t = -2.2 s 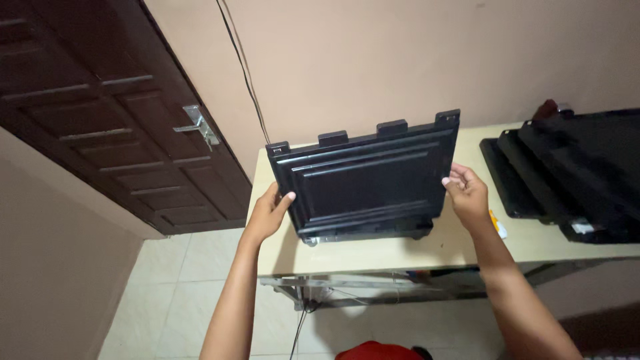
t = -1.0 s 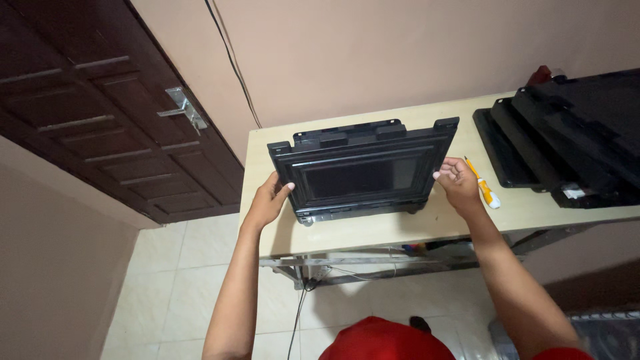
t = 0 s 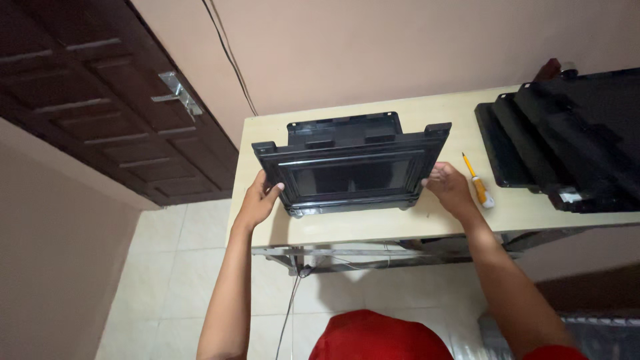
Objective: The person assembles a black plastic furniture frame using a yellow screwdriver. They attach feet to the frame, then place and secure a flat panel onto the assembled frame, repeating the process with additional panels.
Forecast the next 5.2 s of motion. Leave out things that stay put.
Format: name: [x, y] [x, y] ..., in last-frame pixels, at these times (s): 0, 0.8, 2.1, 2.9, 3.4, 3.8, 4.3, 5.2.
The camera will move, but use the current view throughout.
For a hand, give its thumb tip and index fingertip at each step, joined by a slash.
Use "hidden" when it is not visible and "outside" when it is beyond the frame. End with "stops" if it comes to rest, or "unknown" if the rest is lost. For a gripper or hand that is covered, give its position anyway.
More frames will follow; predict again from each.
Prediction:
left hand: [279, 186]/[277, 170] [281, 209]/[278, 189] [283, 209]/[282, 196] [282, 209]/[281, 195] [281, 210]/[280, 197] [280, 211]/[279, 198] [281, 210]/[279, 202] [349, 185]/[315, 150]
right hand: [424, 182]/[425, 170] [413, 198]/[419, 194] [415, 198]/[413, 187] [415, 198]/[416, 191] [415, 198]/[412, 186] [413, 199]/[411, 190] [413, 200]/[417, 198] [481, 207]/[490, 190]

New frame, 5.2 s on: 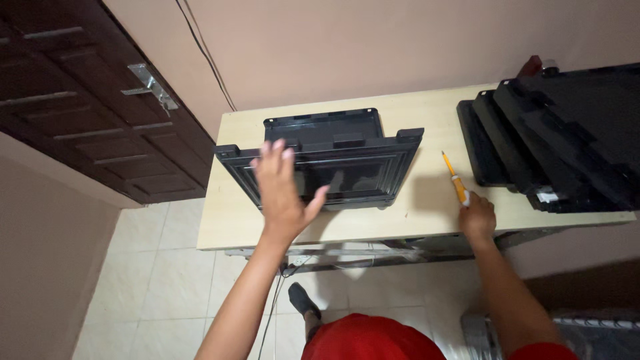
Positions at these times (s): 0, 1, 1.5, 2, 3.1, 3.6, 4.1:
yellow screwdriver: [456, 180] [402, 254] [400, 249] [397, 245] [403, 247] [402, 248] [423, 229]
left hand: [324, 186]/[286, 151] [377, 162]/[373, 144] stops
right hand: [462, 205]/[471, 188] [413, 279]/[402, 276] [406, 265]/[398, 266] [402, 263]/[394, 264] [407, 267]/[399, 268] [408, 267]/[398, 268] [413, 241]/[406, 239]

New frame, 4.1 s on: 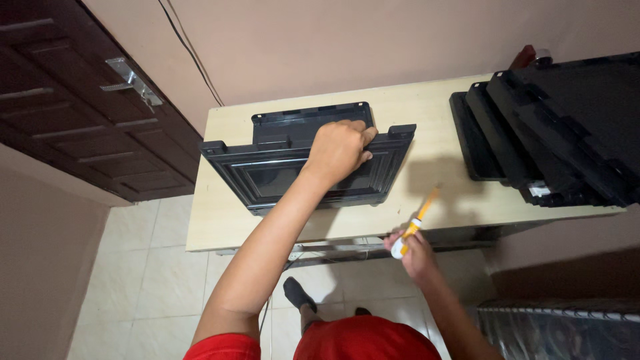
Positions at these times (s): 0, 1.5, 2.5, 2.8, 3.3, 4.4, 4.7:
black ribbed side panel: [310, 173] [314, 171] [316, 174] [320, 174] [347, 176] stops
yellow screwdriver: [416, 222] [403, 193] [403, 196] [388, 244] [300, 252] [295, 243] [296, 249]
left hand: [369, 157]/[369, 136] [370, 157]/[372, 135] [378, 159]/[382, 126] [223, 133]/[205, 107] [260, 206]/[259, 189] [260, 207]/[256, 206] [261, 209]/[256, 207]
right hand: [406, 233]/[400, 231] [381, 198]/[386, 187] [387, 201]/[394, 187] [371, 253]/[376, 240] [305, 263]/[302, 260] [292, 252]/[290, 247] [292, 257]/[290, 253]

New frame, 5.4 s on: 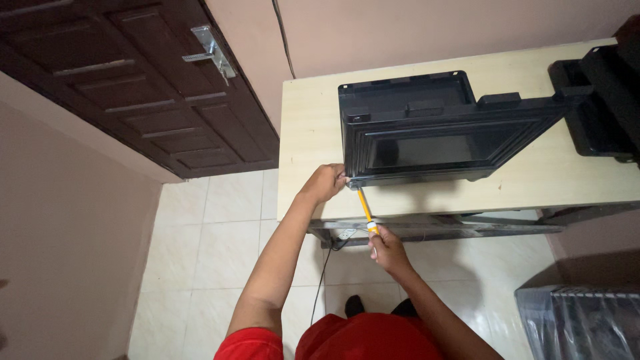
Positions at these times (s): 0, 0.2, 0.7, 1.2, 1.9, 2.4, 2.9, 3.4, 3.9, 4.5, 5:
black ribbed side panel: [438, 147] [437, 147] [433, 147] [433, 145] [421, 143] [413, 146] [388, 153] [384, 159] [386, 163] [383, 162] [370, 165]
black plastic base with feet: [408, 102] [408, 102] [408, 102] [408, 102] [408, 102] [408, 102] [405, 106] [408, 111] [407, 113] [401, 114] [399, 117]
yellow screwdriver: [371, 225] [369, 224] [372, 222] [369, 223] [412, 238] [505, 209] [553, 159] [562, 143] [562, 133] [557, 134] [562, 131]
left hand: [346, 180]/[341, 177] [345, 180]/[340, 178] [345, 179]/[340, 178] [346, 179]/[343, 175] [349, 181]/[345, 169] [346, 180]/[342, 171] [350, 180]/[327, 171] [376, 178]/[344, 185] [382, 177]/[353, 187] [373, 174]/[346, 183] [358, 172]/[333, 179]
right hand: [371, 234]/[366, 231] [369, 233]/[365, 230] [372, 233]/[367, 231] [368, 234]/[364, 234] [408, 251]/[404, 248] [491, 216]/[487, 213] [525, 177]/[535, 162] [526, 161]/[529, 144] [526, 152]/[528, 134] [530, 151]/[534, 134] [532, 150]/[537, 133]

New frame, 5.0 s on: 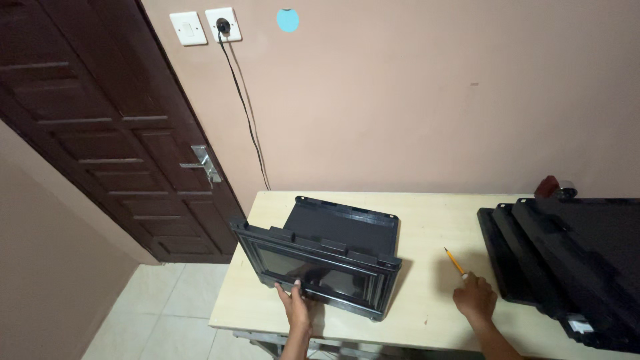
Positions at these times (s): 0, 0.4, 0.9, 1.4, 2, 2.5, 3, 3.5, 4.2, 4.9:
black ribbed side panel: [314, 274] [313, 274] [313, 275] [296, 271] [321, 244] [329, 260] [328, 266] stops
black plastic base with feet: [340, 235] [342, 234] [339, 239] [354, 255] [418, 231] [419, 230] [404, 236] [392, 237] [385, 233] [382, 238]
left hand: [297, 281]/[276, 283] [299, 279]/[281, 279] [300, 281]/[289, 281] [287, 276]/[297, 271] [288, 232]/[304, 233] [289, 262]/[293, 258] [295, 268]/[298, 266] [301, 275]/[292, 268] [350, 320]/[343, 292] [349, 304]/[325, 275]
right hand: [461, 285]/[467, 269] [429, 254]/[450, 241] [382, 235]/[373, 244] [399, 258]/[398, 253] [444, 266]/[454, 255] [414, 279]/[434, 274] [390, 286]/[407, 283] [379, 292]/[398, 290] [371, 299]/[389, 294] [403, 327]/[421, 307]

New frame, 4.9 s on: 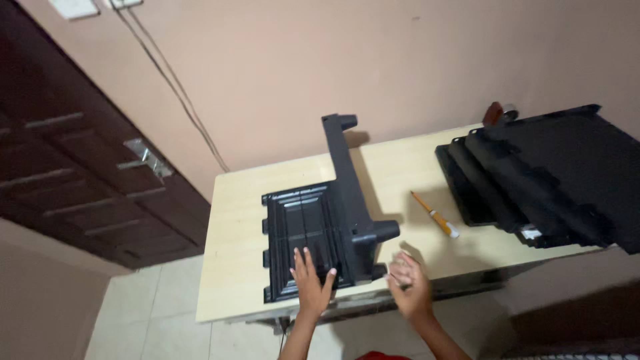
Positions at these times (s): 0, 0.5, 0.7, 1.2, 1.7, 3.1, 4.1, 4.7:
black ribbed side panel: [572, 172] [572, 172] [572, 172] outside outside [361, 260] [392, 220] [356, 201]
left hand: [333, 269]/[304, 248] [318, 240]/[301, 223] [313, 238]/[297, 221] [305, 245]/[290, 231] [291, 256]/[285, 246] [246, 294]/[256, 272] [273, 275]/[267, 250] [398, 320]/[379, 278]
right hand: [387, 277]/[400, 254] [560, 269]/[564, 274] [632, 261]/outside [629, 234]/[635, 247] outside [459, 259]/[448, 245] [472, 264]/[460, 245] [426, 261]/[414, 244]

